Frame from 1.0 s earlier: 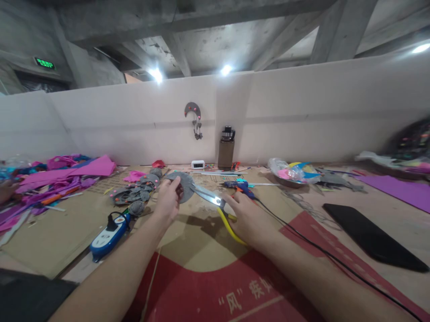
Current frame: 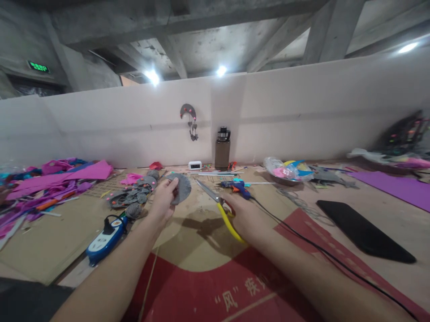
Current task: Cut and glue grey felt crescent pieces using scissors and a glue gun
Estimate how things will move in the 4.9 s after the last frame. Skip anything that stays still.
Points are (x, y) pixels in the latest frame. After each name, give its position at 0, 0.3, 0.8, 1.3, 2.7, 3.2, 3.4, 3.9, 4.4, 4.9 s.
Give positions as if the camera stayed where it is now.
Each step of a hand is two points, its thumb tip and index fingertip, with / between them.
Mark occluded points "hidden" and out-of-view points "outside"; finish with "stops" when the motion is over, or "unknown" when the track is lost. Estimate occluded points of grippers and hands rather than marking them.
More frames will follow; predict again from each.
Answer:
grey felt crescent: (183, 186) (183, 186) (186, 190) (185, 191) (181, 190) (178, 193) (180, 192) (187, 190) (187, 187) (183, 188)
yellow-handled scissors: (220, 202) (220, 203) (219, 206) (217, 207) (215, 213) (213, 216) (213, 217) (218, 208) (220, 199) (222, 203)
left hand: (181, 178)/(180, 180) (182, 178)/(180, 181) (187, 179)/(185, 183) (187, 182)/(182, 188) (180, 173)/(180, 180) (173, 173)/(178, 188) unknown
right hand: (230, 210)/(219, 200) (228, 213)/(218, 198) (226, 211)/(219, 200) (225, 213)/(219, 205) (221, 222)/(214, 216) (221, 223)/(213, 214) (222, 226)/(212, 217) (224, 218)/(217, 211) (225, 211)/(219, 198) (227, 211)/(223, 201)

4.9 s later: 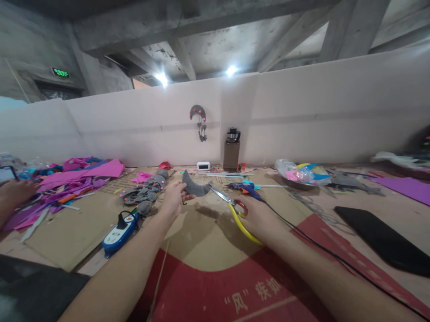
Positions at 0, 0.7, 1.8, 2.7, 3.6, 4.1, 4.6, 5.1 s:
grey felt crescent: (193, 187) (200, 188) (209, 193) (208, 193) (194, 192) (216, 199) (224, 195) (224, 198)
yellow-handled scissors: (232, 204) (231, 203) (231, 205) (232, 206) (229, 210) (228, 217) (232, 221) (232, 221)
left hand: (189, 184)/(187, 184) (197, 184)/(195, 184) (206, 191)/(204, 190) (203, 191)/(202, 189) (192, 187)/(189, 182) (210, 193)/(211, 189) (219, 201)/(217, 203) (220, 201)/(219, 207)
right hand: (237, 212)/(232, 202) (235, 212)/(230, 198) (243, 212)/(231, 198) (240, 210)/(231, 200) (238, 219)/(233, 211) (231, 207)/(229, 185) (230, 201)/(227, 206) (233, 196)/(233, 203)

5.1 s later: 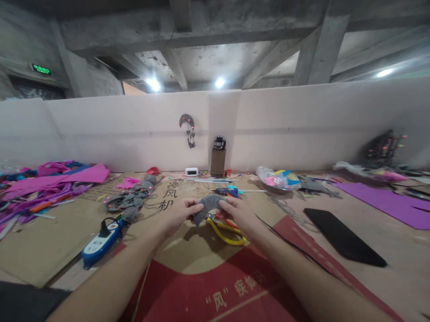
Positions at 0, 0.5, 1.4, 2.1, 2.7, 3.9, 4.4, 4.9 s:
grey felt crescent: (209, 203) (206, 209) (214, 202) (211, 202) (211, 198) (188, 184) stops
yellow-handled scissors: (216, 225) (216, 225) (216, 225) (216, 225) (216, 225) (214, 209) (216, 200) (216, 200)
left hand: (205, 205)/(204, 212) (208, 210)/(204, 213) (221, 200)/(216, 202) (216, 205)/(214, 204) (214, 203)/(213, 204) (192, 187)/(191, 186) stops
right hand: (217, 201)/(217, 208) (211, 210)/(212, 210) (221, 196)/(219, 201) (218, 199)/(218, 198) (219, 199)/(220, 203) (225, 223)/(218, 212) (221, 211)/(216, 194) (224, 210)/(217, 197)

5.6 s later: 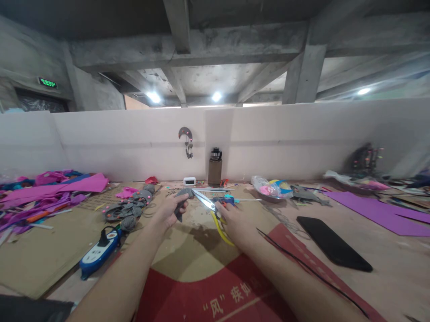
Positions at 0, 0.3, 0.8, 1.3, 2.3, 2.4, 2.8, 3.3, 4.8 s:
grey felt crescent: (184, 194) (184, 194) (185, 193) (187, 195) (186, 198) (188, 199) (192, 202) (196, 205) (196, 204)
left hand: (190, 196)/(189, 193) (189, 196)/(189, 194) (188, 196)/(188, 194) (191, 198)/(191, 196) (191, 201)/(191, 199) (191, 202)/(191, 200) (192, 205)/(191, 203) (193, 201)/(194, 206) (195, 206)/(195, 205)

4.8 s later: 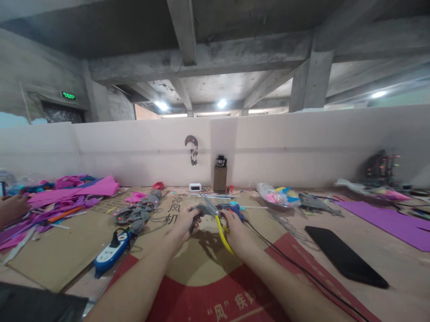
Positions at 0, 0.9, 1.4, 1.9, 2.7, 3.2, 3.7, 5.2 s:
grey felt crescent: (202, 209) (201, 208) (195, 205) (191, 197) (194, 201) stops
left hand: (201, 211)/(201, 211) (199, 210)/(199, 210) (197, 207)/(194, 206) (191, 200)/(188, 199) (195, 202)/(194, 202) stops

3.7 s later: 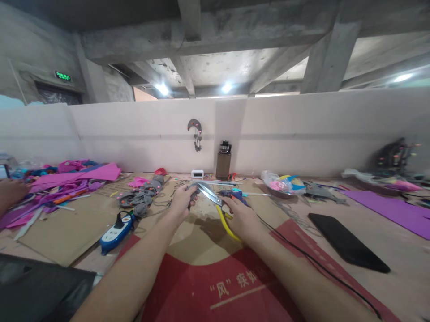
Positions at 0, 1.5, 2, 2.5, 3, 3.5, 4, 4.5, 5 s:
left hand: (199, 186)/(196, 189) (196, 188)/(195, 188) (197, 188)/(196, 189) (198, 190)/(196, 192) (197, 189)/(196, 190) (197, 191)/(195, 193) (197, 190)/(195, 192) (200, 191)/(198, 190) (204, 192)/(204, 193)

